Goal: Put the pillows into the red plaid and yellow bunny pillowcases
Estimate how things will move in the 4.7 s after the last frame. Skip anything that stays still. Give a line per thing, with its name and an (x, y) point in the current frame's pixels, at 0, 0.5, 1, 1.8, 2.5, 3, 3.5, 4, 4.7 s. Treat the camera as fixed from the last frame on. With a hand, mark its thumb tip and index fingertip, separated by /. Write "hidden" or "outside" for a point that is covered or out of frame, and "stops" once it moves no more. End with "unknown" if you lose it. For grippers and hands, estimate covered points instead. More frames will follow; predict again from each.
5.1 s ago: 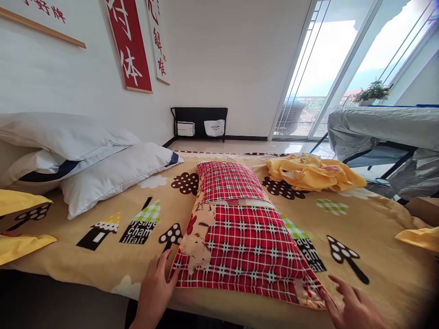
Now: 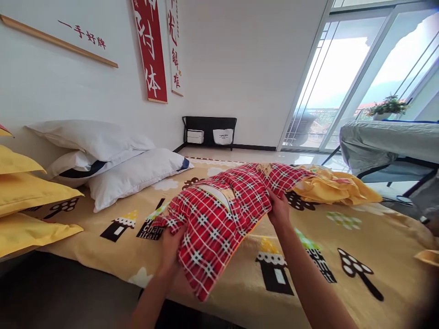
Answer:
pillow in red plaid pillowcase: (226, 208) (218, 221) (216, 224) (224, 224) (249, 221) (237, 211) (236, 213) (234, 213) (264, 219)
left hand: (187, 223)/(182, 219) (146, 190)/(142, 186) (267, 233)/(268, 219) (195, 265)/(201, 263) (200, 199)/(198, 196) (201, 213)/(198, 212) (196, 215)/(195, 205) (214, 219)/(212, 205) (240, 282)/(243, 281)
right hand: (266, 188)/(269, 186) (300, 267)/(284, 254) (259, 270)/(269, 247) (270, 195)/(267, 196) (294, 195)/(291, 200) (267, 241)/(264, 239) (286, 243)/(290, 242) (254, 248)/(261, 229) (314, 210)/(314, 212)

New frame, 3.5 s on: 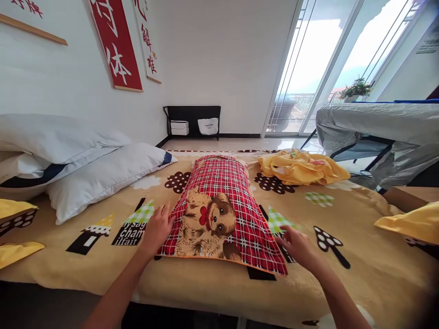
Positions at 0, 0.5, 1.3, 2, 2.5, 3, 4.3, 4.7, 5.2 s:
pillow in red plaid pillowcase: (218, 207) (218, 206) (248, 208) (245, 219) (244, 229) (237, 230) (244, 225) (244, 232) (244, 231)
left hand: (177, 213)/(176, 202) (198, 214)/(195, 199) (218, 283)/(223, 279) unknown
right hand: (267, 230)/(272, 227) (238, 238)/(245, 218) (293, 194)/(293, 196) unknown

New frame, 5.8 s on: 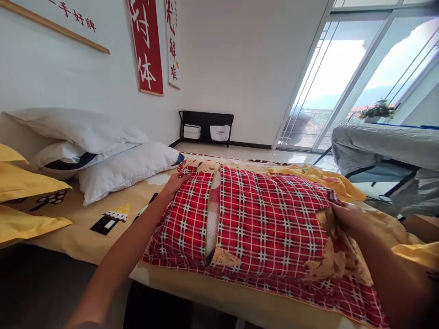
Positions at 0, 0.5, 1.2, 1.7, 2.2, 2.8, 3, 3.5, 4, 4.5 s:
pillow in red plaid pillowcase: (257, 228) (246, 234) (240, 232) (235, 228) (238, 229) (236, 226) (237, 227) (237, 228) stops
left hand: (193, 174)/(193, 174) (187, 199)/(189, 195) (204, 244)/(208, 221) (206, 248)/(207, 223) (209, 251)/(208, 224) (205, 251)/(209, 266) (206, 245)/(206, 262) (208, 251)/(210, 269) (208, 254)/(209, 270) (207, 252)/(204, 272)
right hand: (322, 192)/(320, 196) (260, 233)/(254, 218) (209, 244)/(215, 255) (213, 249)/(215, 257) (214, 251)/(214, 257) (214, 249)/(215, 257) (215, 250)/(216, 258) (212, 251)/(208, 246) (213, 263)/(206, 252) (214, 259)/(209, 257)

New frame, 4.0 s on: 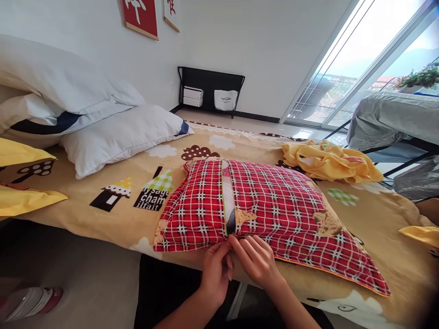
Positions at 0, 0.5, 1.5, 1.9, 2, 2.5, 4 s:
pillow in red plaid pillowcase: (265, 214) (266, 213) (267, 215) (267, 216) (266, 215) (269, 218) (270, 221)
left hand: (231, 240)/(230, 253) (227, 235)/(223, 254) (229, 238)/(221, 252) (237, 261)/(235, 280) (240, 261)/(235, 272) (231, 232)/(232, 238) (229, 257)/(231, 269)
right hand: (236, 248)/(228, 237) (235, 243)/(231, 241) (238, 235)/(231, 234) (237, 226)/(233, 225) (238, 225)/(235, 226) (241, 227)/(237, 227) (239, 191)/(237, 195)

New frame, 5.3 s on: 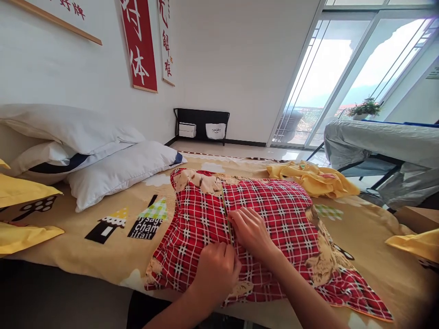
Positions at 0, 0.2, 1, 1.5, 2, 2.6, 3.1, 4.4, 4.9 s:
pillow in red plaid pillowcase: (254, 238) (252, 238) (262, 248) (265, 250) (265, 252) (266, 254) (268, 253) (254, 246) (254, 246)
left hand: (229, 252)/(232, 263) (230, 268)/(235, 279) (246, 237)/(241, 246) (250, 259)/(252, 275) (245, 264)/(249, 282) (248, 274)/(254, 289) (250, 282)/(255, 298) (248, 269)/(254, 278) (248, 272)/(254, 284)
right hand: (231, 217)/(229, 222) (232, 213)/(230, 218) (255, 232)/(250, 234) (253, 232)/(248, 235) (261, 243)/(255, 244) (261, 248)/(253, 248) (251, 225)/(245, 229) (246, 226)/(242, 220) (248, 231)/(248, 231)

